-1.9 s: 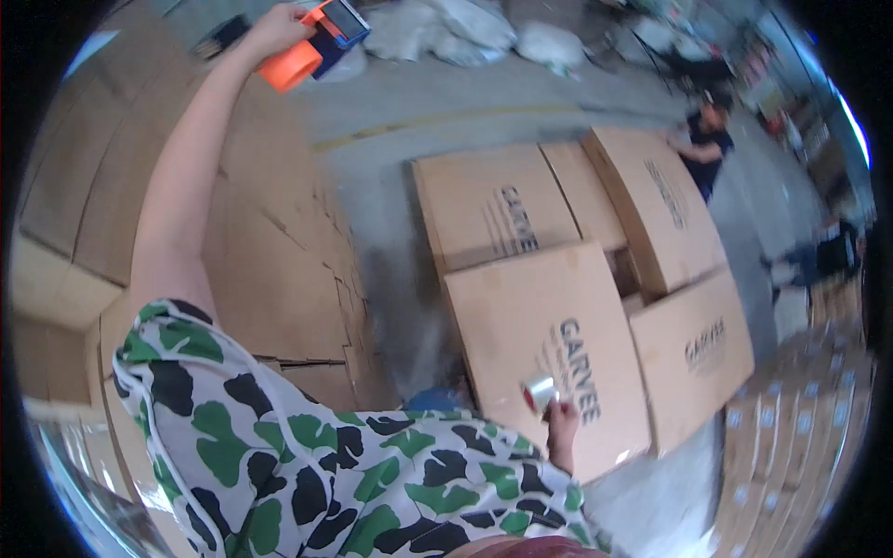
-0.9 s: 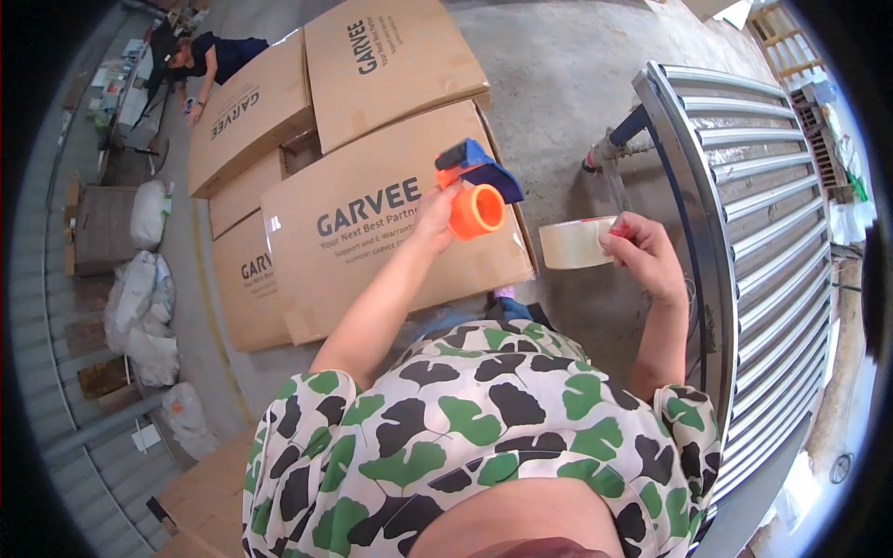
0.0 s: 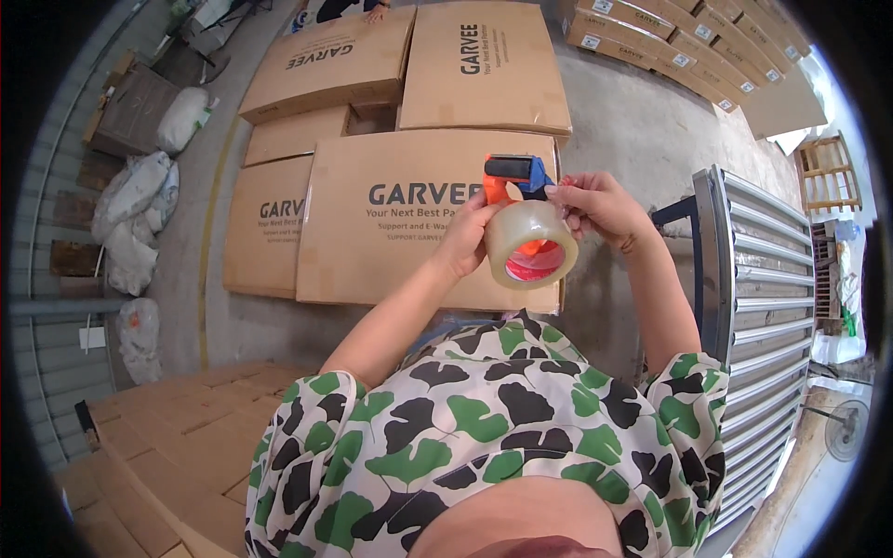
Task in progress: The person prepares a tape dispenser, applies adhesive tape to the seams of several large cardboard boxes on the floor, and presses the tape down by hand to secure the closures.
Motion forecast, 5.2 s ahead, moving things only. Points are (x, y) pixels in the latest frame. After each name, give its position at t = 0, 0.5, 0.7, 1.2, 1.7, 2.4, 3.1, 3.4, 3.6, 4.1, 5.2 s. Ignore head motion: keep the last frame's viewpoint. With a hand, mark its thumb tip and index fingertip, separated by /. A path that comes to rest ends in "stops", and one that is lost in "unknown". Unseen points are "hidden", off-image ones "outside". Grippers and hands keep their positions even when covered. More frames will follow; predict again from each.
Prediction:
orange and blue tape dispenser: (519, 188) (462, 197) (457, 191) (458, 173) (501, 241) (505, 237) (526, 232) (528, 248) (529, 252) (530, 251) (520, 241)
roll of clear tape: (530, 247) (544, 187) (494, 194) (472, 206) (481, 276) (482, 260) (508, 259) (507, 287) (506, 285) (516, 294) (491, 266)
left hand: (503, 198)/(512, 191) (448, 199)/(453, 190) (452, 194)/(467, 184) (435, 180)/(465, 176) (458, 210)/(502, 230) (460, 227)/(460, 215) (489, 213)/(490, 206) (499, 229)/(501, 224) (496, 223)/(496, 219) (505, 208)/(503, 205) (472, 262)/(456, 230)
right hand: (551, 192)/(557, 204) (584, 177)/(577, 193) (498, 231)/(498, 237) (455, 266)/(454, 247) (494, 281)/(491, 245) (505, 258)/(486, 251) (542, 234)/(506, 228) (537, 254)/(508, 246) (535, 277)/(504, 252) (544, 287)/(503, 258) (518, 244)/(532, 214)

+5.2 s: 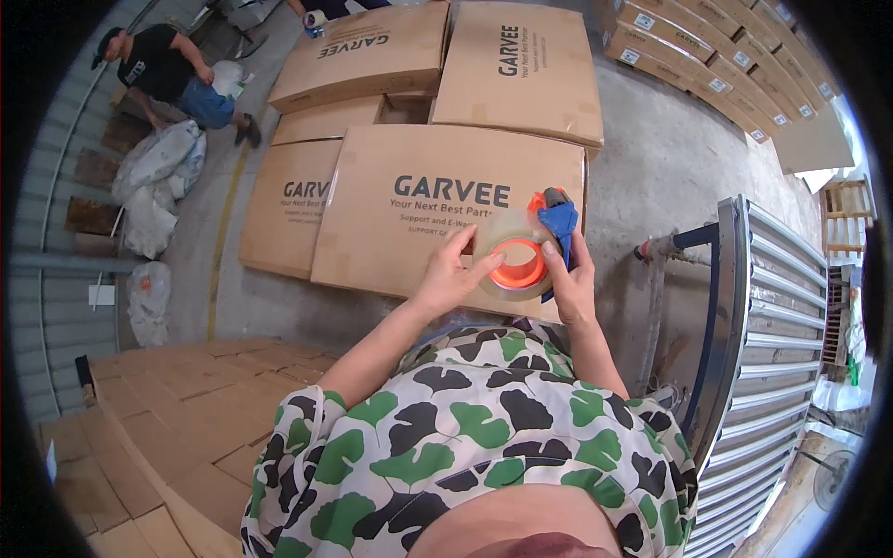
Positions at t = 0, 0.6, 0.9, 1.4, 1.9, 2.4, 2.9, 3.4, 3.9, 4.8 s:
orange and blue tape dispenser: (547, 243) (549, 254) (544, 264) (561, 247) (525, 219) (514, 217) (517, 219) (508, 247) (525, 241) (481, 237)
roll of clear tape: (515, 265) (511, 269) (517, 293) (467, 223) (516, 312) (496, 292) (488, 271) (480, 273) (512, 278) (484, 273)
left hand: (496, 260)/(482, 225) (491, 289)/(486, 242) (498, 309)/(497, 264) (459, 233)/(485, 227) (511, 320)/(526, 301) (492, 317)/(474, 261) (478, 284)/(457, 240) (463, 275)/(451, 249) (468, 254)/(467, 237) (451, 234)/(460, 237)
right hand: (545, 245)/(560, 217) (543, 304)/(550, 230) (552, 306)/(551, 241) (586, 239)/(563, 231) (535, 235)/(528, 224) (525, 241)/(521, 230) (518, 235)/(505, 224) (509, 266)/(508, 232) (540, 268)/(517, 234) (496, 262)/(487, 215)

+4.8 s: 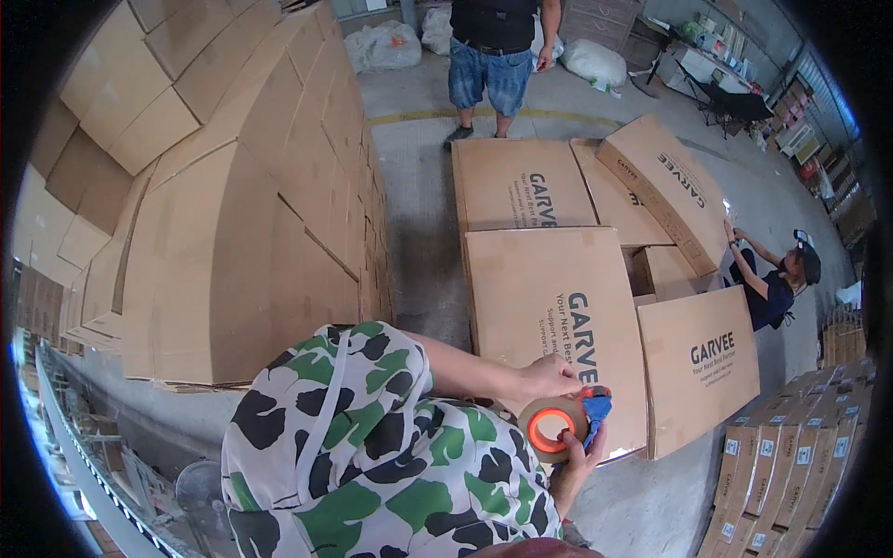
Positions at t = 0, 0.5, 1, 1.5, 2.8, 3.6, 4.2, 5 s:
orange and blue tape dispenser: (583, 416) (583, 418) (589, 423) (581, 433) (605, 414) (604, 418) (589, 416) (558, 434)
roll of clear tape: (553, 427) (550, 421) (558, 430) (543, 443) (567, 428) (562, 454) (547, 449) (533, 445)
left hand: (577, 387)/(573, 393) (572, 377)/(568, 378) (601, 377)/(594, 386) (568, 411)/(582, 403) (606, 378)/(600, 379) (665, 386)/(661, 386) (639, 374)/(635, 374) (556, 326)/(553, 327)
right hand: (569, 437)/(600, 412) (563, 438)/(602, 411) (574, 446)/(588, 412) (567, 458)/(570, 428) (575, 447)/(593, 405) (575, 463)/(573, 418) (565, 460)/(567, 414) (544, 456)/(576, 422)

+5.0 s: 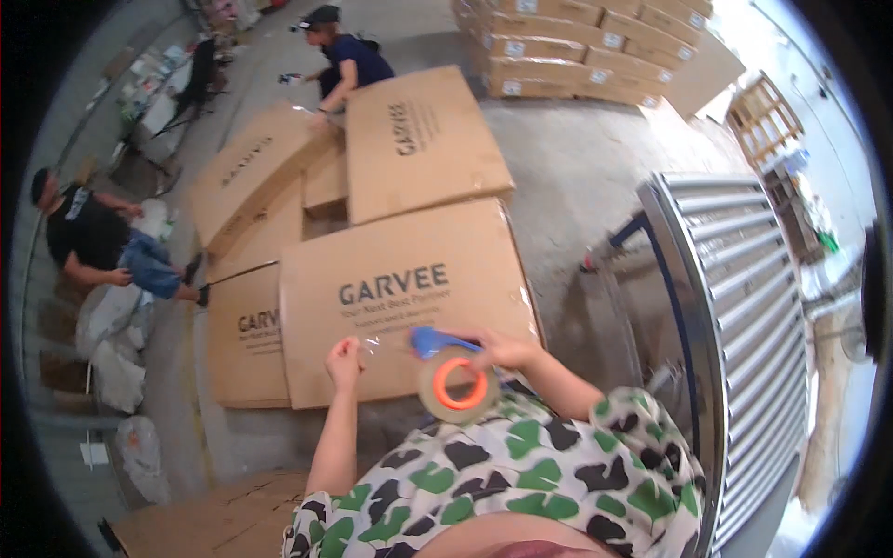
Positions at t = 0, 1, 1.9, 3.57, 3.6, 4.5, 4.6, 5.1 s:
orange and blue tape dispenser: (446, 357) (599, 336) (540, 233) (572, 293) (572, 295) (580, 281) (548, 288) (522, 302)
roll of clear tape: (459, 385) (596, 355) (550, 245) (586, 300) (586, 302) hidden hidden hidden
scrap of clear tape with red tab: (363, 346) (351, 521) stops
left hand: (354, 339)/(356, 339) (466, 478)/(455, 484) (512, 267)/(493, 256) (508, 270)/(488, 249) (513, 279)/(489, 256) (530, 334)/(513, 323) stops
right hand: (471, 372)/(435, 335) (609, 344)/(597, 344) (548, 239)/(536, 222) (574, 295)/(566, 285) (576, 299)/(568, 289) (590, 286)/(575, 276) (559, 296)/(544, 284) (538, 307)/(525, 300)

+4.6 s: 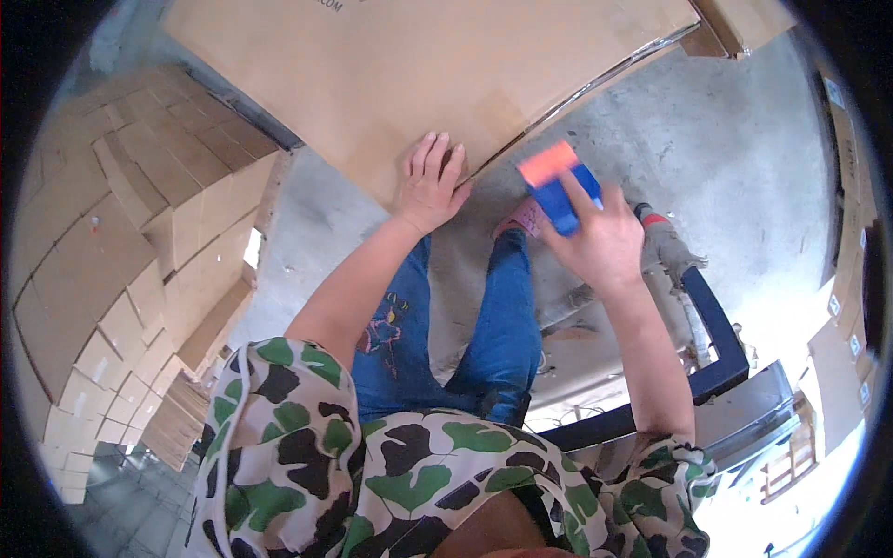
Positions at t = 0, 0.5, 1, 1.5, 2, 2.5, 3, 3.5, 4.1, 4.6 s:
orange and blue tape dispenser: (561, 190) (504, 142) (534, 149) (578, 236) (581, 233) (575, 254) (589, 240) (659, 138) (582, 194) (635, 220)
roll of clear tape: hidden hidden hidden (560, 260) (557, 244) (555, 264) (564, 249) (656, 163) (583, 221) (617, 241)
large GARVEE cardboard box: (412, 67) (412, 67) (412, 67) (412, 67) (412, 67) outside outside (449, 22) (487, 26) (421, 46)
left hand: (467, 184)/(462, 149) (466, 186)/(465, 155) (470, 186)/(469, 154) (669, 34)/(690, 10) (683, 26)/(691, 10) (675, 28)/(676, 5) (646, 79)/(650, 61) (587, 168)/(606, 152) (592, 166)/(611, 157) (566, 108)/(589, 90)
right hand: (551, 223)/(565, 176) (508, 181)/(514, 144) (536, 175)/(546, 155) (568, 245)/(596, 229) (563, 242)/(599, 229) (561, 262)/(594, 251) (593, 258)/(600, 238) (675, 148)/(652, 122) (594, 218)/(582, 180) (652, 230)/(638, 214)

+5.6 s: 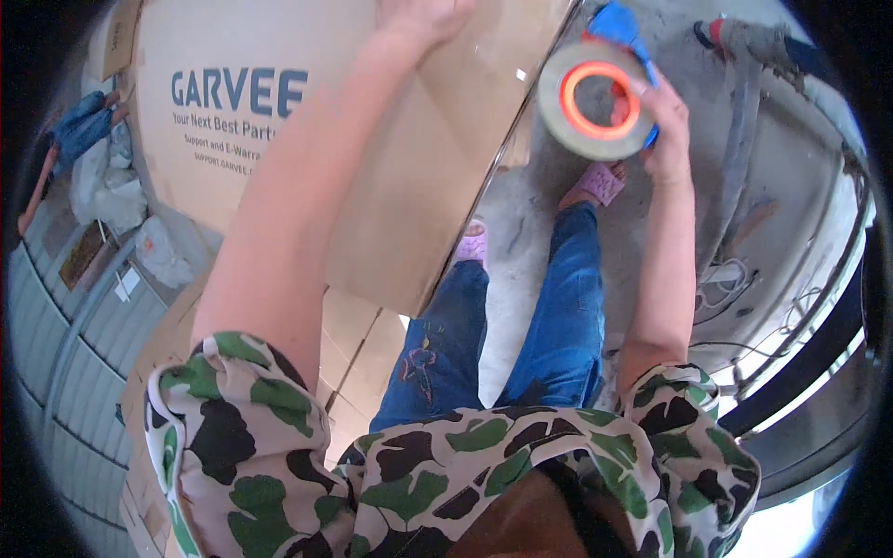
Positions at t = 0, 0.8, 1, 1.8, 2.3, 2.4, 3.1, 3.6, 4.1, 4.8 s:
orange and blue tape dispenser: (614, 63) (407, 329) (407, 314) (414, 319) (402, 315) (383, 307) (552, 345) (532, 382) (538, 347) (498, 325)
roll of clear tape: (597, 100) (401, 340) (404, 328) (415, 338) (402, 318) (416, 322) (534, 354) (522, 396) (511, 380) (487, 344)
large GARVEE cardboard box: (328, 126) (318, 169) stops
left hand: outside (423, 304)/(443, 286) (409, 292)/(435, 282) (396, 296)/(411, 281) (432, 291)/(443, 266) (418, 283)/(430, 256) (360, 301)/(350, 295) (320, 290)/(324, 285) (242, 284)/(243, 278) (289, 290)/(286, 275)
right hand: (639, 86)/(628, 56) (402, 329)/(406, 309) (404, 319)/(411, 297) (414, 337)/(419, 307) (396, 299)/(402, 277) (374, 308)/(383, 282) (556, 359)/(553, 333) (534, 401)/(542, 366) (532, 365)/(538, 346) (488, 350)/(532, 299)

